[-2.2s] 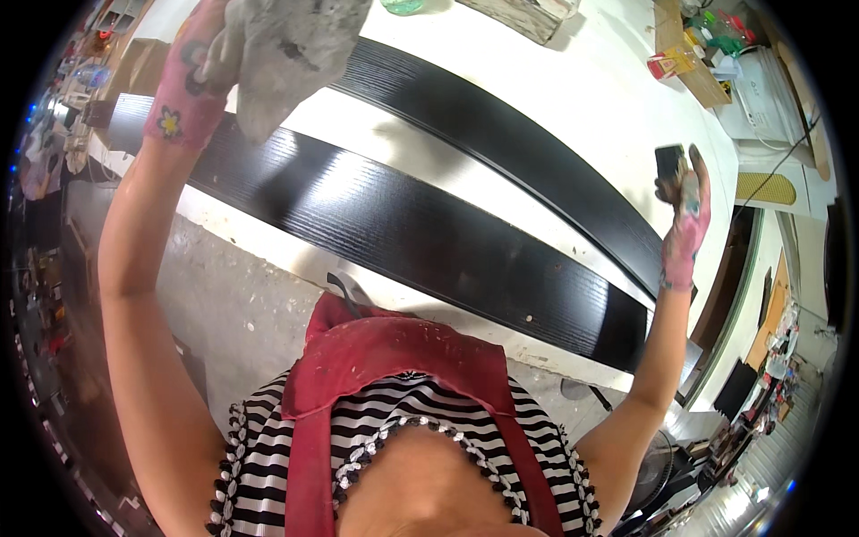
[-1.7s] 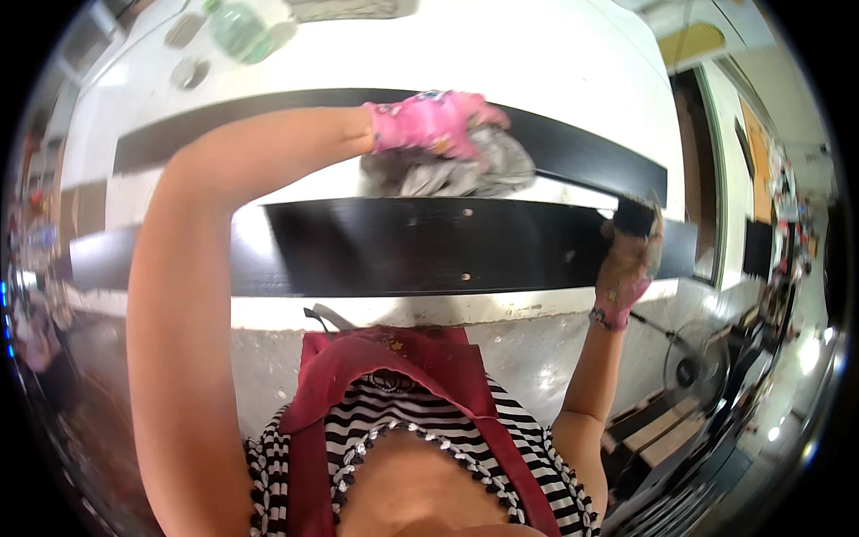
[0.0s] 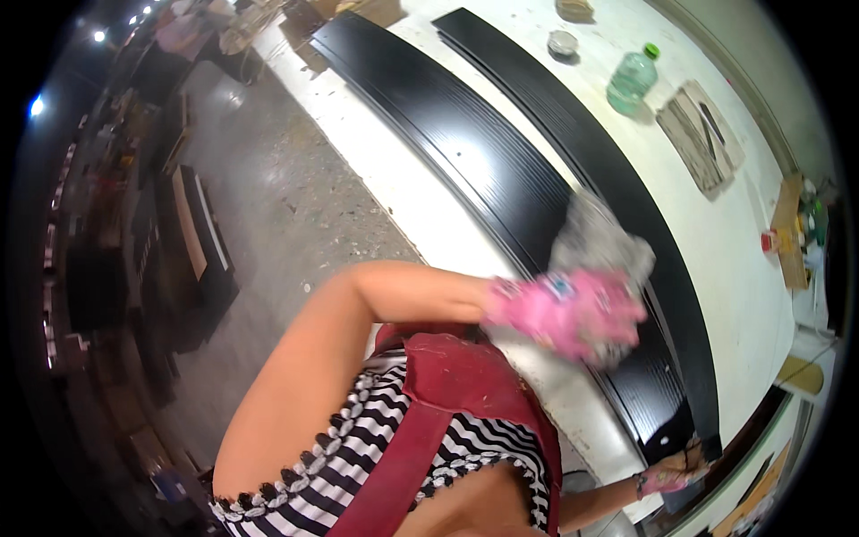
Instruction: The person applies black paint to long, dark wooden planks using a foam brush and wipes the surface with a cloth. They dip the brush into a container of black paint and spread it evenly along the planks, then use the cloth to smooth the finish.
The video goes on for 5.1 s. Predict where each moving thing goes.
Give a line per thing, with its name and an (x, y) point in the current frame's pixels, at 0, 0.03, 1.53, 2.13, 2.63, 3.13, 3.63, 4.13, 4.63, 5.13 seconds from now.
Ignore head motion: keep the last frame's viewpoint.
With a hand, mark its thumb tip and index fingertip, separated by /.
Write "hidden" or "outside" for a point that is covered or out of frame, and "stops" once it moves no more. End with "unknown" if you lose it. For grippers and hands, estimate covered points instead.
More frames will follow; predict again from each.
gray stained cloth: (600, 255) (577, 226) (674, 425) (698, 483) (698, 476) (684, 411) (580, 242) (668, 398) (651, 401) (696, 418)
flat black-tipped paint applicator: (695, 454) (696, 450) (673, 483) (653, 436) (655, 439) (631, 530) (726, 462) (721, 457) (704, 357) (645, 218)
left hand: (588, 356)/(635, 339) (575, 321)/(618, 298) (662, 414)/(686, 435) (674, 494)/(680, 506) (685, 481)/(697, 490) (628, 424)/(651, 460) (539, 282)/(598, 282) (635, 424)/(675, 429) (679, 383)/(696, 351) (642, 226)/(634, 220)
right hand: (698, 473)/(711, 453) (702, 470)/(713, 450) (676, 504)/(702, 457) (648, 446)/(667, 421) (651, 447)/(669, 425) (648, 534)/(644, 516) (726, 474)/(729, 467) (720, 470)/(728, 458) (696, 387)/(728, 352) (701, 443)/(708, 423)

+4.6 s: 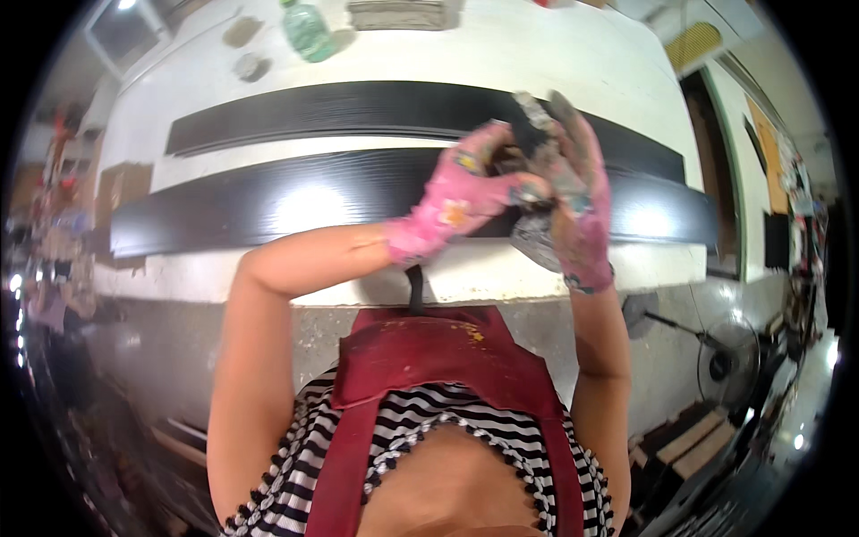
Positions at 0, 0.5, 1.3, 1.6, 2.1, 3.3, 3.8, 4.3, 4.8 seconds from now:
gray stained cloth: (534, 222) (632, 175) (573, 152) (541, 159) (707, 224) (726, 224) (493, 137) (723, 213) (706, 212)
flat black-tipped paint applicator: (534, 134) (380, 108) (369, 83) (361, 83) (366, 87) (378, 100) (387, 103) (375, 108) (408, 119)
left hand: (537, 180)/(531, 138) (374, 119)/(383, 119) (369, 93)/(377, 96) (360, 100)/(370, 97) (367, 108)/(375, 105) (372, 121)/(380, 123) (370, 127)/(382, 123) (366, 129)/(376, 124) (401, 136)/(410, 139)
right hand: (549, 164)/(558, 103) (661, 187)/(648, 168) (567, 127)/(562, 102) (525, 179)/(533, 136) (698, 246)/(704, 232) (743, 216)/(746, 201) (442, 198)/(465, 153) (708, 228)/(714, 221) (709, 210)/(724, 201)

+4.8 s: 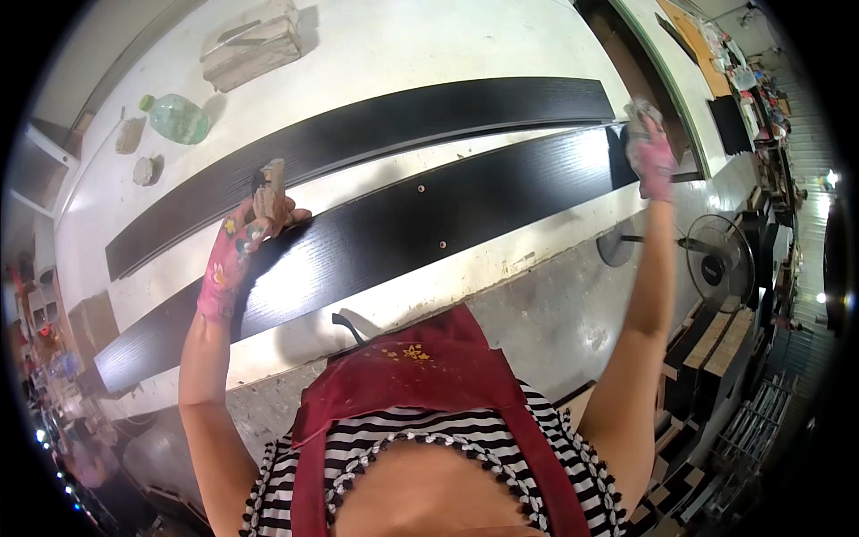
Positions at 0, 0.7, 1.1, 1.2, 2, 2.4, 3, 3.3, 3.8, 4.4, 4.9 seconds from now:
gray stained cloth: (640, 132) (518, 158) (266, 268) (218, 299) (318, 206) (113, 353) (126, 364) (189, 311) (115, 390) (101, 322) (195, 264)
flat black-tipped paint applicator: (271, 191) (136, 261) (136, 278) (128, 277) (96, 355) (91, 369) (98, 375) (127, 383) (136, 387) (134, 375) (121, 392)
left hand: (264, 221)/(287, 203) (141, 282)/(154, 257) (146, 292)/(152, 275) (147, 299)/(139, 283) (94, 366)/(96, 348) (91, 385)/(88, 363) (105, 389)/(101, 371) (142, 400)/(126, 382) (153, 408)/(139, 385) (148, 394)/(133, 374) (121, 418)/(132, 380)
right hand: (642, 129)/(656, 113) (511, 159)/(520, 128) (241, 325)/(213, 287) (217, 345)/(194, 319) (317, 222)/(318, 183) (122, 371)/(104, 347) (138, 372)/(119, 361) (195, 318)/(179, 298) (114, 384)/(108, 381) (99, 328)/(95, 322) (216, 278)/(193, 256)

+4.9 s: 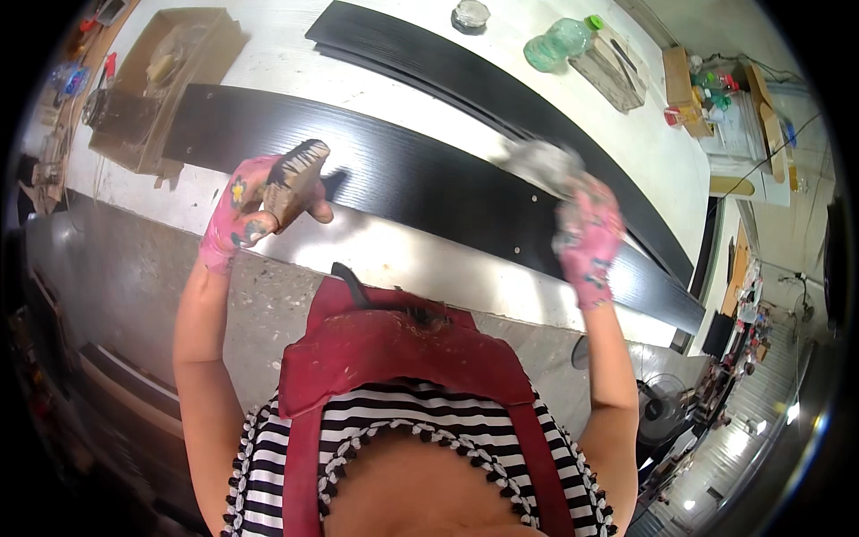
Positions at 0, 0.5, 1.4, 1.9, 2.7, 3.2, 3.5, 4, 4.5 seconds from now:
gray stained cloth: (553, 181) (471, 144) (583, 226) (675, 300) (432, 250) (257, 212) (255, 206) (266, 204) (266, 204)
flat black-tipped paint applicator: (295, 180) (359, 81) (321, 69) (326, 79) (307, 222) (195, 196) (175, 193) (143, 161) (142, 154)
brown-stained clear plastic jar: (114, 110) (114, 110) (114, 110) (114, 110) (114, 110) (114, 110) (114, 110) (116, 98) (93, 57)
left hand: (266, 224)/(321, 180) (322, 107)/(332, 82) (307, 98)/(317, 81) (329, 107)/(337, 88) (307, 280)/(357, 192) (205, 206)/(208, 180) (187, 200)/(175, 176) (153, 175)/(133, 163) (154, 167)/(129, 158)
right hand: (568, 215)/(577, 185) (467, 219)/(465, 185) (594, 270)/(605, 242) (671, 295)/(681, 288) (481, 244)/(446, 211) (279, 225)/(261, 204) (311, 235)/(296, 210) (120, 82)/(108, 48) unknown

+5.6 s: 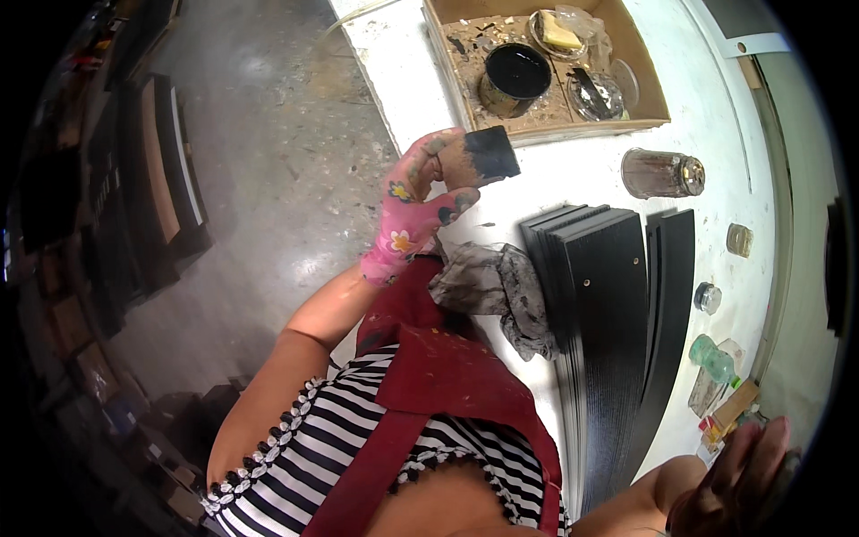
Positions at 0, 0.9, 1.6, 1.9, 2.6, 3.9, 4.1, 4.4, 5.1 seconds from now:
flat black-tipped paint applicator: (478, 158) (462, 148) (473, 141) (452, 140) (450, 127) (465, 131) (468, 131) (481, 97) (489, 72)
thin paint-covered metal spatula: (591, 91) (591, 91) (591, 91) (593, 89) (595, 48) (540, 63) (535, 60) (550, 82) (570, 91)
left hand: (477, 195)/(458, 135) (467, 185)/(448, 125) (463, 179)/(447, 113) (449, 179)/(432, 120) (452, 163)/(429, 104) (460, 168)/(439, 107) (464, 166)/(443, 108) (475, 131)/(452, 77) (488, 105)/(464, 51)
right hand: (741, 449)/(749, 447) (609, 434)/(617, 427) (668, 140)/(669, 131) (618, 109)/(627, 109) (618, 69)/(612, 66) (545, 72)/(547, 65) (546, 56)/(545, 54) (572, 86)/(570, 80) (586, 100)/(581, 91)

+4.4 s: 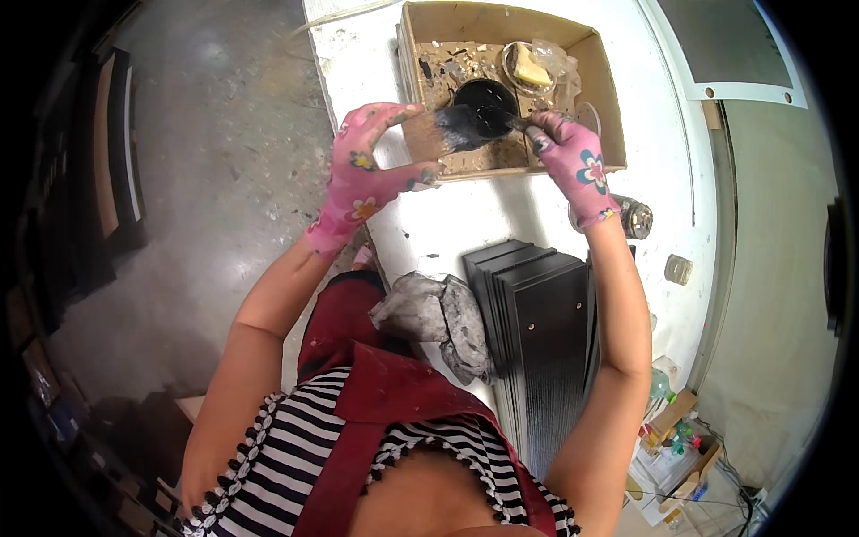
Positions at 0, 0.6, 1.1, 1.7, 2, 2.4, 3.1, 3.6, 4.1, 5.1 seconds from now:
flat black-tipped paint applicator: (442, 133) (454, 108) (478, 118) (473, 119) (468, 114) (475, 126) (479, 133) (479, 136) (477, 128) (484, 134)
thin paint-covered metal spatula: (513, 122) (532, 133) (537, 122) (550, 129) (538, 146) (550, 135) (554, 127) (538, 143) (527, 150) (546, 139)
left hand: (430, 167)/(416, 109) (447, 141)/(432, 82) (463, 149)/(454, 85) (458, 152)/(453, 94) (455, 148)/(450, 90) (458, 153)/(458, 91) (459, 156)/(466, 97) (455, 155)/(462, 98) (463, 157)/(456, 92) (469, 159)/(467, 102)
right hand: (533, 128)/(531, 120) (545, 142)/(541, 132) (553, 140)/(549, 133) (566, 165)/(550, 129) (580, 194)/(567, 155) (572, 158)/(565, 147) (579, 156)/(572, 146) (564, 160)/(558, 154) (561, 167)/(553, 159) (578, 174)/(571, 143)

